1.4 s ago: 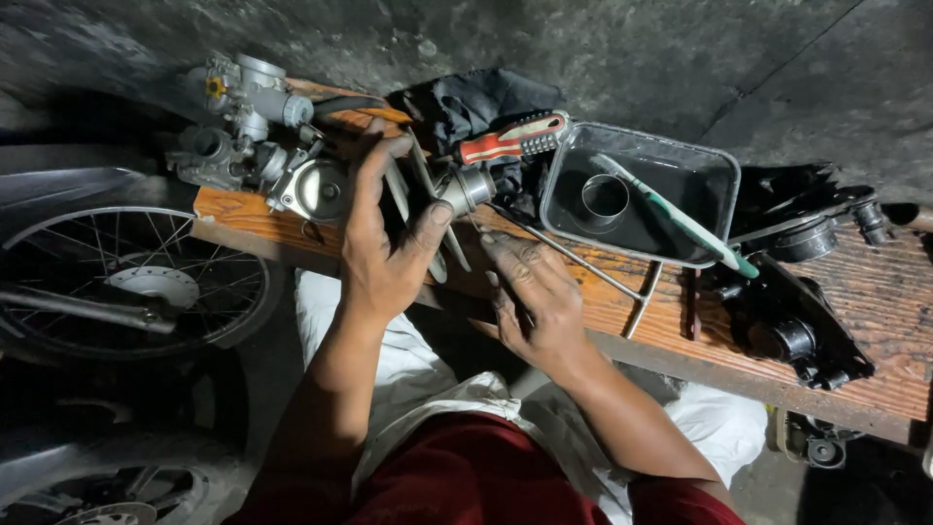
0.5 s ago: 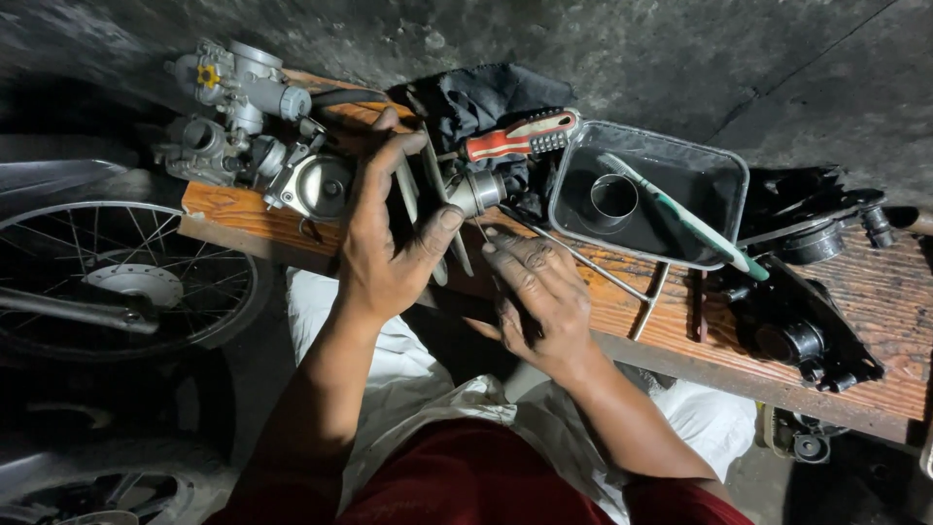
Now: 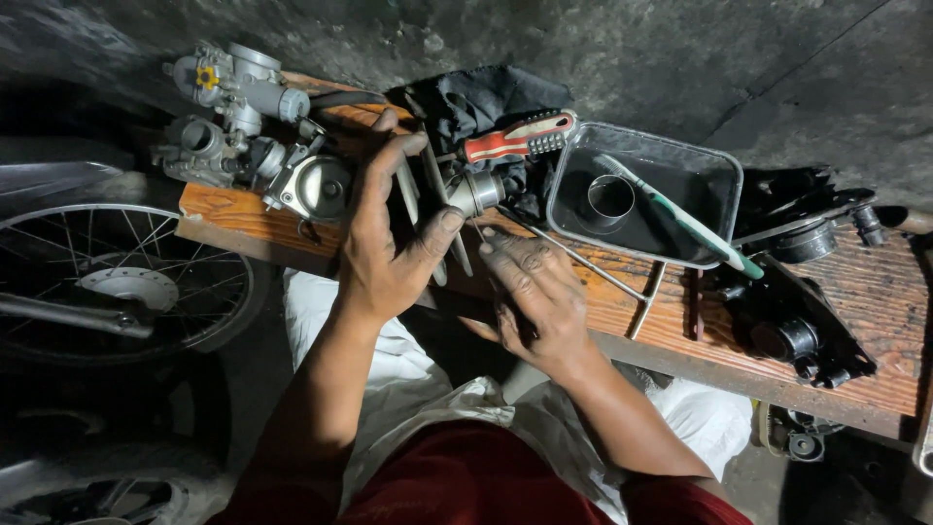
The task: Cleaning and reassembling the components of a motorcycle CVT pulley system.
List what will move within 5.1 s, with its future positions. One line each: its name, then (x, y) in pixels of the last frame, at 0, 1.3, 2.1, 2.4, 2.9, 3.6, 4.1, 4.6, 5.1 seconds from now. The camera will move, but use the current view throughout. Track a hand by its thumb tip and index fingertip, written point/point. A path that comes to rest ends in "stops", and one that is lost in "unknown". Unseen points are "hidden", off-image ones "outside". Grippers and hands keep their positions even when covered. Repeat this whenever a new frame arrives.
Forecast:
left hand: (466, 214)/(424, 135) (465, 213)/(428, 136) (453, 213)/(428, 136) (450, 214)/(422, 131) (449, 210)/(422, 129) (443, 211)/(424, 133) (441, 210)/(424, 134) (437, 211)/(425, 135) (431, 204)/(428, 133)

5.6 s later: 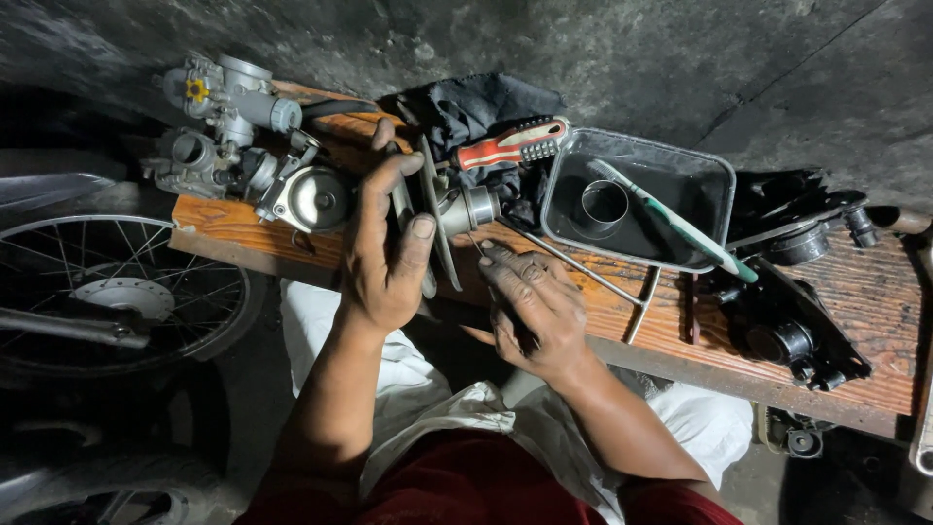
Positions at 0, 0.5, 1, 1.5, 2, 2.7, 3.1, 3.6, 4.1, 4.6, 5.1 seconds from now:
right hand: (497, 297)/(480, 265) (495, 302)/(481, 263) (501, 295)/(481, 261) (490, 291)/(480, 252) (492, 288)/(477, 253) (475, 299)/(480, 253) (487, 291)/(480, 256) (488, 302)/(479, 259) (475, 296)/(481, 255) (486, 290)/(478, 258) (489, 302)/(480, 268)

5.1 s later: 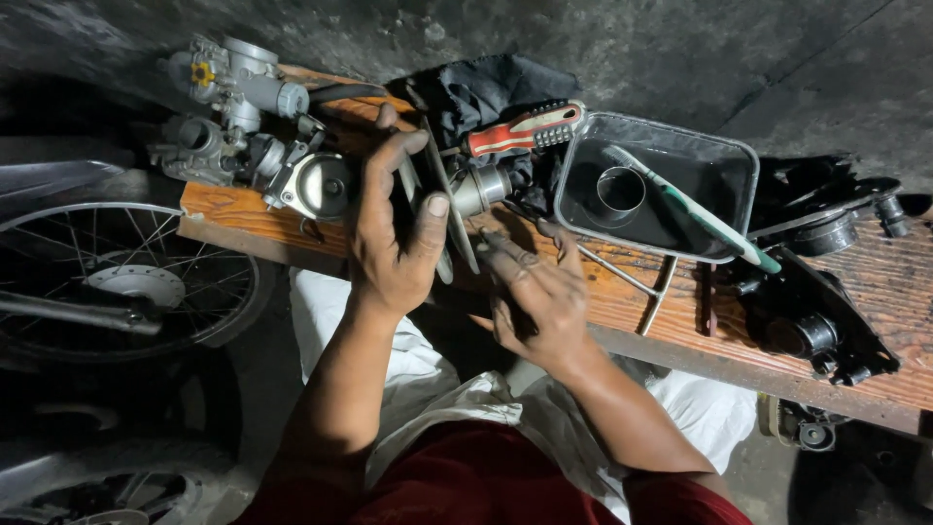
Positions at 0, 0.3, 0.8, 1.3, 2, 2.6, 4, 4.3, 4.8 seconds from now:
metal CVT pulley assembly: (448, 197) (448, 196) (449, 197) (458, 218) (463, 241) (468, 249) (469, 257) (479, 258) (476, 260)
left hand: (443, 196)/(427, 131) (444, 194)/(424, 126) (443, 194)/(425, 127) (461, 233)/(455, 158) (494, 286)/(458, 194) (501, 313)/(453, 212) (454, 318)/(446, 282) (468, 319)/(446, 283) (456, 300)/(452, 239)
right hand: (495, 291)/(486, 257) (500, 280)/(482, 247) (514, 267)/(521, 255) (572, 252)/(575, 242) (502, 322)/(513, 284) (594, 336)/(560, 307) (499, 278)/(504, 248) (512, 272)/(514, 248) (492, 289)/(513, 245)

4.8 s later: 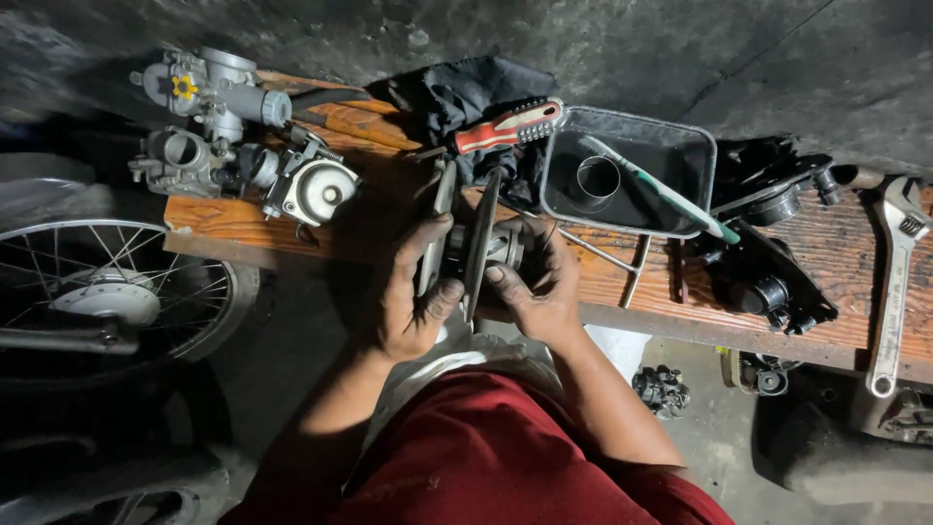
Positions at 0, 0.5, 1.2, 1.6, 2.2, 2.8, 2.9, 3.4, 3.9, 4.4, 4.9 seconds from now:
metal CVT pulley assembly: (474, 244) (474, 246) (472, 250) (474, 251) (485, 249) (488, 251) (487, 247) (467, 232) (454, 230) stops
small metal guide pin: hidden hidden hidden hidden hidden hidden hidden hidden (513, 268) (594, 210) hidden
left hand: (459, 283)/(451, 225) (465, 282)/(453, 231) (463, 284)/(459, 241) (465, 294)/(457, 255) (478, 292)/(466, 257) (479, 284)/(466, 251) (475, 276)/(460, 240) (454, 256)/(437, 224) (450, 263)/(430, 234) (449, 255)/(434, 224) (454, 260)/(437, 227)
right hand: (490, 270)/(505, 228) (485, 276)/(507, 237) (484, 282)/(507, 238) (499, 281)/(514, 239) (521, 279)/(527, 236) (522, 277)/(532, 239) (518, 273)/(530, 236) (569, 250)/(548, 210) (511, 307)/(513, 268) (575, 215)/(592, 224) (477, 265)/(495, 198)

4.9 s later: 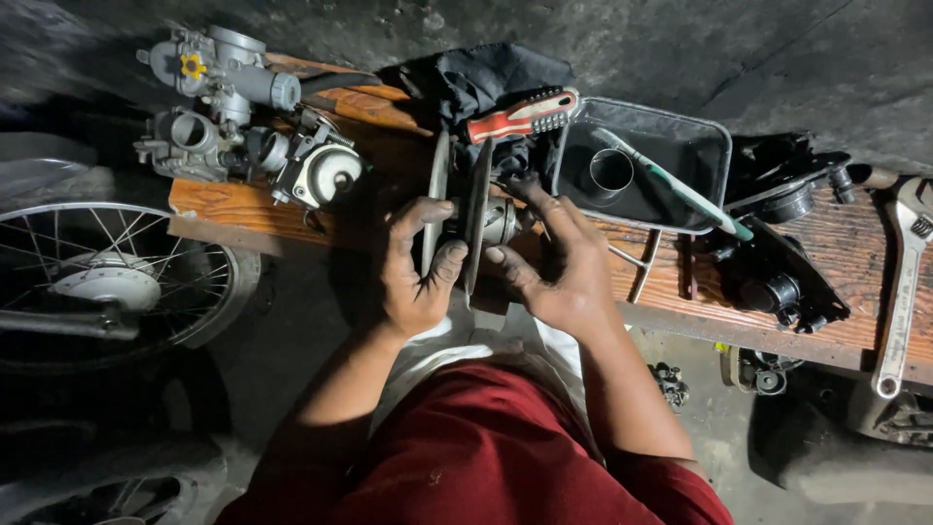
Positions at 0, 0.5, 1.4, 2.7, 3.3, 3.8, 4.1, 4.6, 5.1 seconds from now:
thin metal pick: hidden hidden (584, 206) (550, 215) hidden hidden hidden hidden hidden
left hand: (468, 247)/(452, 213) (465, 245)/(451, 212) (444, 239)/(455, 207) (470, 241)/(479, 228) (444, 247)/(414, 189) (467, 227)/(446, 192) (459, 231)/(439, 230) (450, 230)/(433, 232) (451, 237)/(430, 227)
right hand: (491, 252)/(513, 184) (485, 253)/(503, 195) (619, 204)/(589, 197) (538, 210)/(522, 211) (607, 217)/(588, 202) (474, 242)/(500, 197) (473, 244)/(497, 198) (480, 243)/(501, 197) (483, 242)/(504, 195)

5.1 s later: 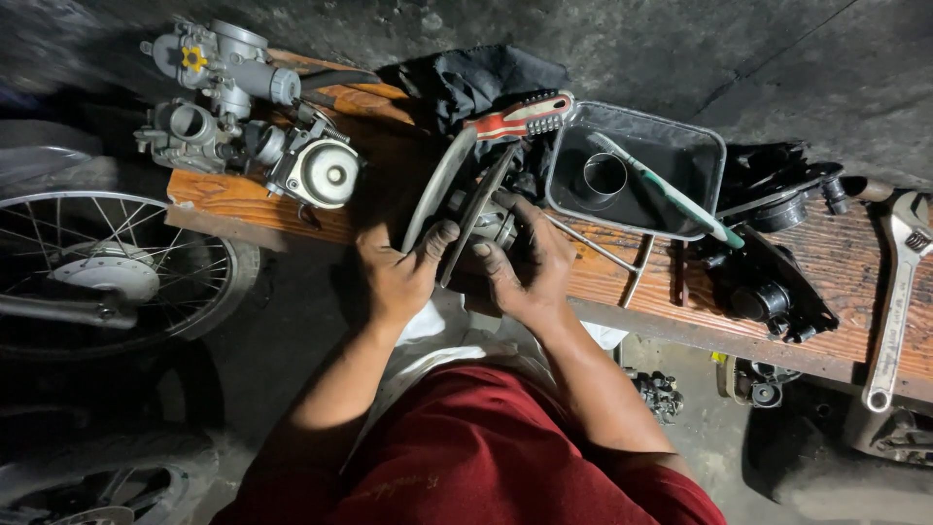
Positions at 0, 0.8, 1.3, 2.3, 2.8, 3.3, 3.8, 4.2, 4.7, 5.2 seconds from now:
metal CVT pulley assembly: (468, 209) (472, 211) (469, 216) (470, 214) (471, 213) (478, 209) (477, 221) (485, 221) (497, 213) (490, 213)
thin metal pick: hidden hidden hidden hidden hidden hidden hidden (636, 241) (590, 246) (573, 251)
left hand: (447, 236)/(426, 226) (441, 219)/(434, 240) (425, 233)/(419, 265) (439, 230)/(429, 260) (439, 227)/(431, 257) (439, 231)/(433, 249) (432, 230)/(417, 238) (471, 243)/(460, 215) (482, 260)/(500, 252) (479, 257)/(494, 230)
right hand: (475, 241)/(498, 195) (470, 241)/(498, 196) (476, 242)/(499, 200) (478, 240)/(501, 196) (478, 244)/(502, 197) (482, 239)/(511, 198) (615, 280)/(623, 224) (652, 241)/(615, 245) (612, 250)/(575, 241) (583, 259)/(551, 246)

